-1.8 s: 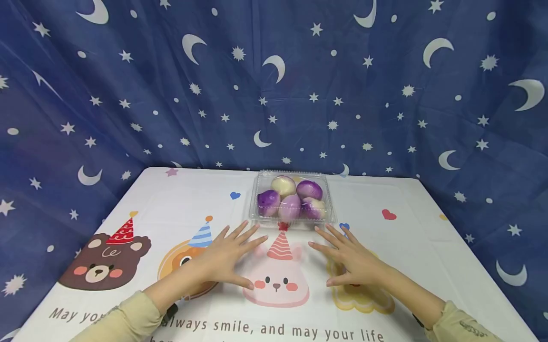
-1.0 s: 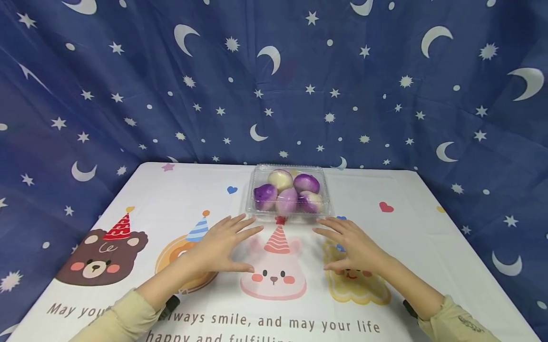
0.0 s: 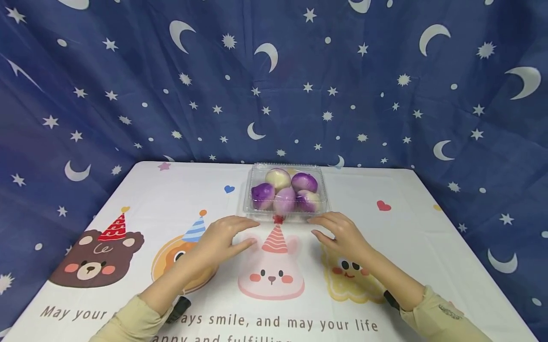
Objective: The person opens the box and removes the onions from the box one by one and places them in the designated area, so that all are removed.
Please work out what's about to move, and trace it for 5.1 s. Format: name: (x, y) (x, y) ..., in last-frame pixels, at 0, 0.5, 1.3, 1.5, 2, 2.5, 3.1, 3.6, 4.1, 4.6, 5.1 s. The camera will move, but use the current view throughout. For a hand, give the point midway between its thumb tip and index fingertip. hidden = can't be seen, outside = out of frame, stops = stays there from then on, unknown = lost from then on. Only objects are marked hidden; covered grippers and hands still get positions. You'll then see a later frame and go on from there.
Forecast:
left hand: (257, 232) (248, 211) (235, 202) (238, 199) (242, 205) (242, 205) (243, 205) stops
right hand: (309, 226) (293, 220) (260, 204) (255, 204) (245, 208) (244, 208) (248, 207) (249, 209) (248, 207) (260, 211) (295, 211)

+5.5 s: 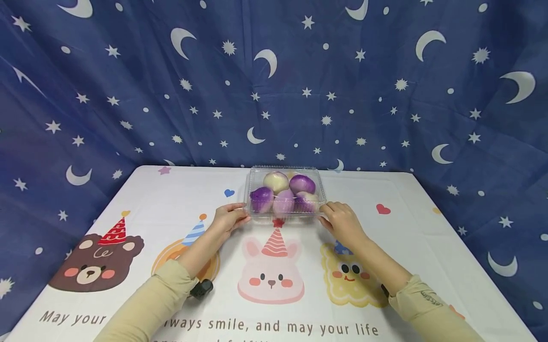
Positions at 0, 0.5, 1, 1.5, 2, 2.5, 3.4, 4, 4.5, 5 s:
left hand: (245, 210) (245, 209) (278, 223) (302, 214) (309, 216) (310, 217) (306, 222) (282, 230) (247, 203) (247, 203)
right hand: (319, 215) (322, 215) (323, 212) (324, 214) (327, 212) (324, 193) (328, 184) stops

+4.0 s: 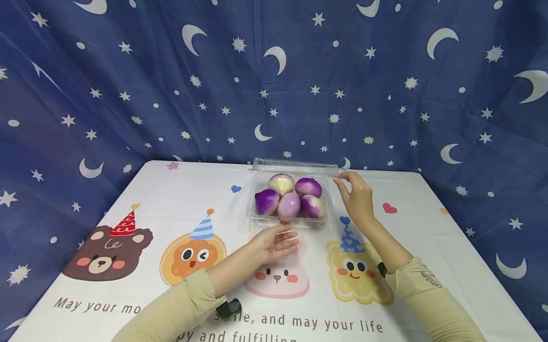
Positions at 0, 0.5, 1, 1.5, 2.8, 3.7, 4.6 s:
left hand: (289, 226) (254, 199) (254, 200) (260, 199) (267, 206) (267, 213) (267, 215)
right hand: (336, 178) (336, 179) (335, 178) (335, 178) (337, 167) (330, 170) (325, 178)

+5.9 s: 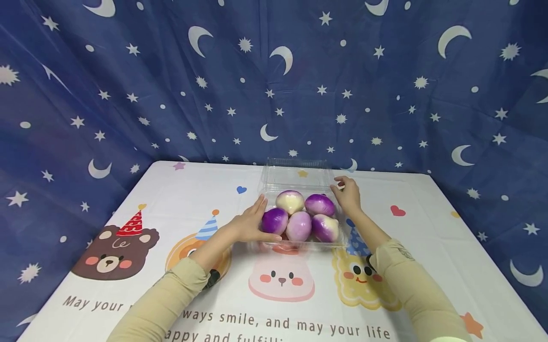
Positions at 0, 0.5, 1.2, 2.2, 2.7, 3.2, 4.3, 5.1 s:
right hand: (332, 182) (329, 186) (331, 192) (326, 217) (325, 219) (322, 226) (325, 224) (326, 220)

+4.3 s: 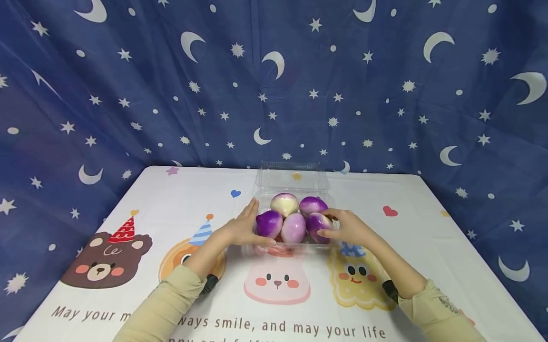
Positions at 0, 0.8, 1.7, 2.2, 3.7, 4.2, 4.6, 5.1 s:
white and purple onion: (319, 227) (321, 223) (324, 208) (332, 199) (344, 183) (349, 179) (348, 184) (344, 190)
right hand: (319, 225) (320, 221) (324, 205) (330, 196) (344, 183) (348, 179) (347, 183) (344, 189)

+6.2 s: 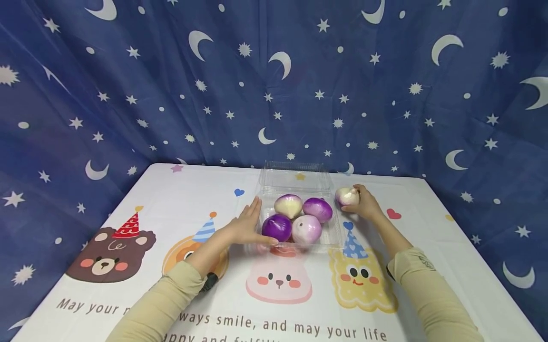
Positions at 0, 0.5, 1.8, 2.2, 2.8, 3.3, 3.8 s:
right hand: (348, 196) (347, 195) (350, 189) (349, 188) (341, 188) (327, 195) (321, 201)

